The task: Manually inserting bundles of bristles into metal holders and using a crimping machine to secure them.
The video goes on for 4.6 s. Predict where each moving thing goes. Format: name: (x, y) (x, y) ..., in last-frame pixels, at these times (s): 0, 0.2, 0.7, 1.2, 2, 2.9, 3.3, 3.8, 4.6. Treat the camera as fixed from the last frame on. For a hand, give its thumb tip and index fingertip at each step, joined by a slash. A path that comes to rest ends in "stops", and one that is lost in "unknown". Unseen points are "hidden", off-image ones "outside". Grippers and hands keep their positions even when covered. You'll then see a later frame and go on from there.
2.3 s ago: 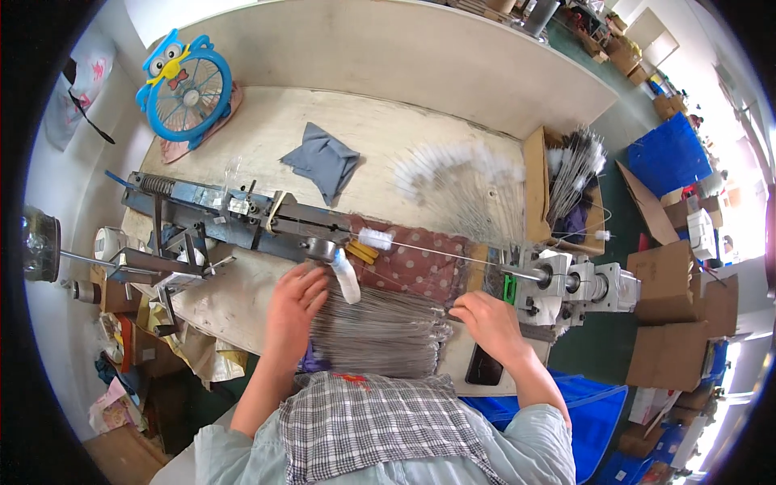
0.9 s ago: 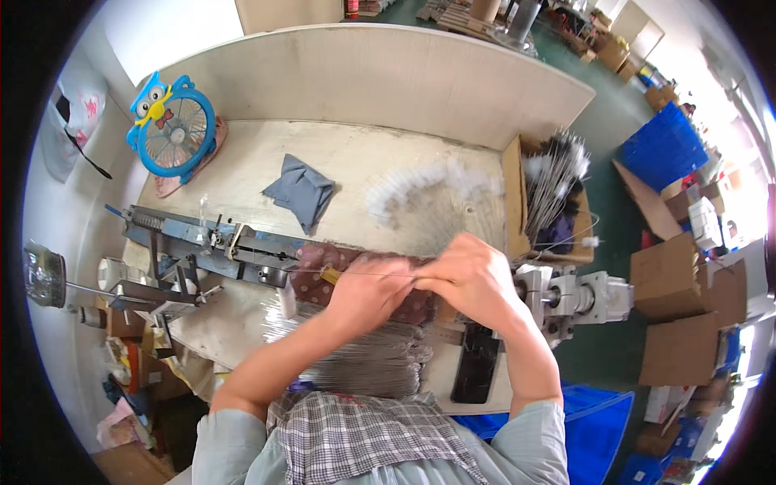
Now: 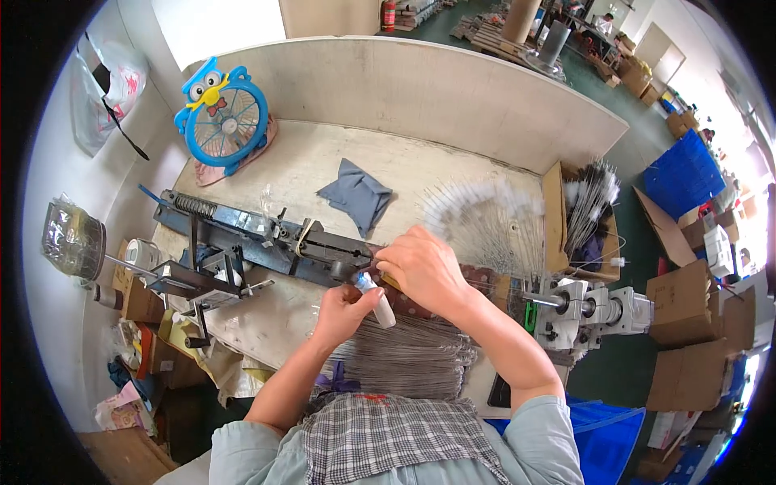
yellow bristle clip: (390, 280) (390, 280) (395, 299) (407, 298) (417, 259) (403, 269) (394, 264) hidden hidden
metal wire brush stem: (367, 256) (446, 278) stops
left hand: (378, 290)/(373, 300) (379, 292)/(379, 287) (283, 288)/(287, 290) (268, 296)/(274, 296) (388, 270)/(395, 270) (377, 267)/(390, 266) (389, 270)/(391, 264) (379, 268)/(386, 267) (390, 269)/(393, 265)
right hand: (387, 268)/(388, 264) (414, 292)/(413, 280) (401, 306)/(400, 292) (421, 299)/(420, 286) (430, 266)/(432, 256) (400, 273)/(401, 254) (412, 278)/(408, 262) (401, 276)/(397, 259) (410, 280)/(411, 261)

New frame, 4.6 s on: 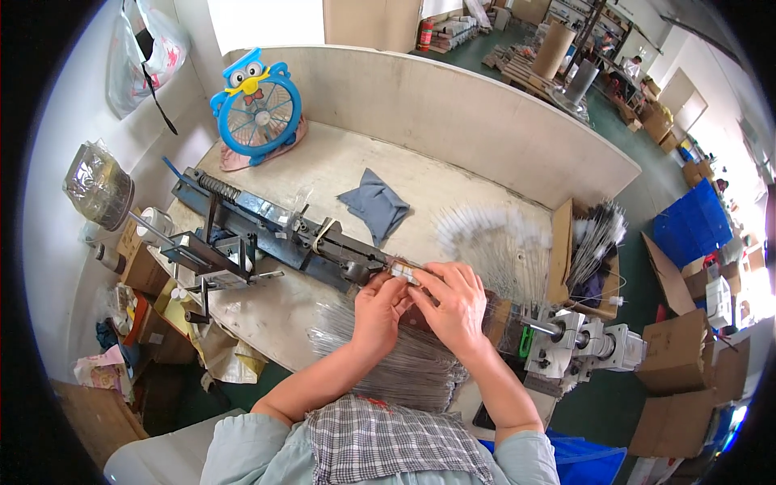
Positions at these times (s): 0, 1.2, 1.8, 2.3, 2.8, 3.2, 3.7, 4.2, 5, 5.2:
white-wrapped machine lever: (376, 307) (376, 307) (376, 307) (376, 307) (388, 309) (338, 280) (338, 280) (338, 280) (385, 310) (385, 311)
metal wire brush stem: hidden hidden hidden hidden hidden (524, 263) (502, 261) (411, 273) (387, 265) (436, 286)
tuft of white bristles: (404, 274) (407, 277) (422, 278) (422, 278) (422, 278) (422, 278) (423, 290) hidden hidden hidden
left hand: (399, 278)/(402, 274) (357, 269)/(399, 274) (214, 297)/(228, 296) (222, 305)/(233, 304) (400, 289)/(414, 302) (416, 329)/(426, 341) (486, 308)/(488, 301) (450, 306)/(456, 296) (382, 301)/(369, 311) (387, 299)/(388, 301)
right hand: (417, 291)/(420, 273) (432, 300)/(435, 291) (456, 352)/(458, 343) (474, 363)/(474, 356) (486, 359)/(483, 347) (562, 317)/(561, 306) (521, 295)/(524, 286) (436, 287)/(439, 282) (404, 276)/(403, 270) (414, 307)/(412, 295)

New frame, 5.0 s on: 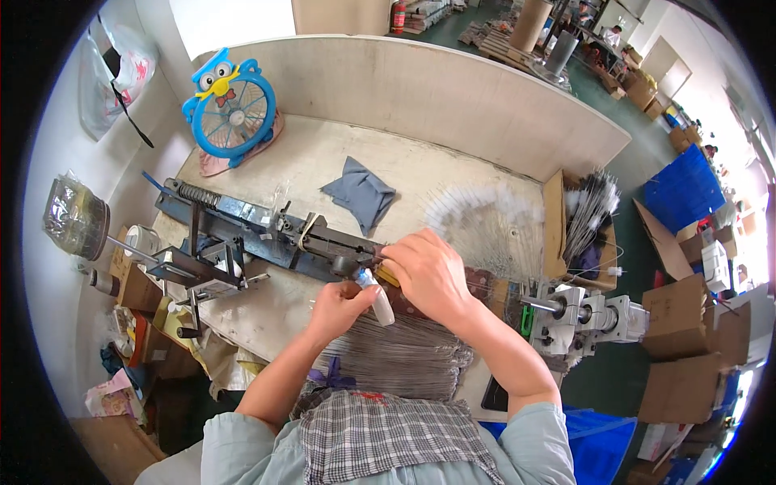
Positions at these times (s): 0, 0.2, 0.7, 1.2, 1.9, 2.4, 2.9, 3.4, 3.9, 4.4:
yellow bristle clip: (387, 276) (387, 276) (388, 293) (404, 292) (434, 277) (441, 273) (399, 254) (404, 266) (395, 265) hidden
metal wire brush stem: (376, 257) (429, 275) (429, 275) (429, 275) (429, 275) (429, 275) hidden hidden hidden hidden
tuft of white bristles: hidden hidden hidden hidden hidden (426, 271) (389, 259) stops
left hand: (376, 293)/(364, 304) (380, 291)/(382, 292) (273, 285)/(281, 287) (266, 288)/(273, 290) (243, 286)/(250, 289) (421, 280)/(428, 284) (387, 265)/(395, 272) (361, 261)/(394, 262) (388, 269)/(389, 264) (383, 266)/(387, 263)
right hand: (395, 266)/(393, 260) (408, 296)/(405, 284) (396, 298)/(400, 290) (424, 293)/(418, 279) (451, 282)/(451, 271) (452, 278)/(449, 266) (410, 259)/(412, 252) (399, 273)/(407, 253) (408, 276)/(406, 263) (406, 276)/(404, 261)

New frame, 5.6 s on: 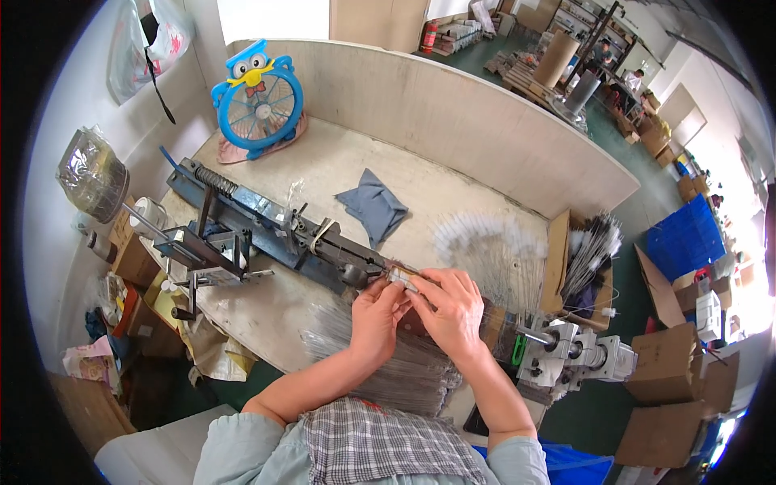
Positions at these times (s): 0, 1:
left hand: (398, 284)/(401, 278) (369, 278)/(396, 278)
right hand: (416, 293)/(418, 281) (440, 310)/(443, 299)

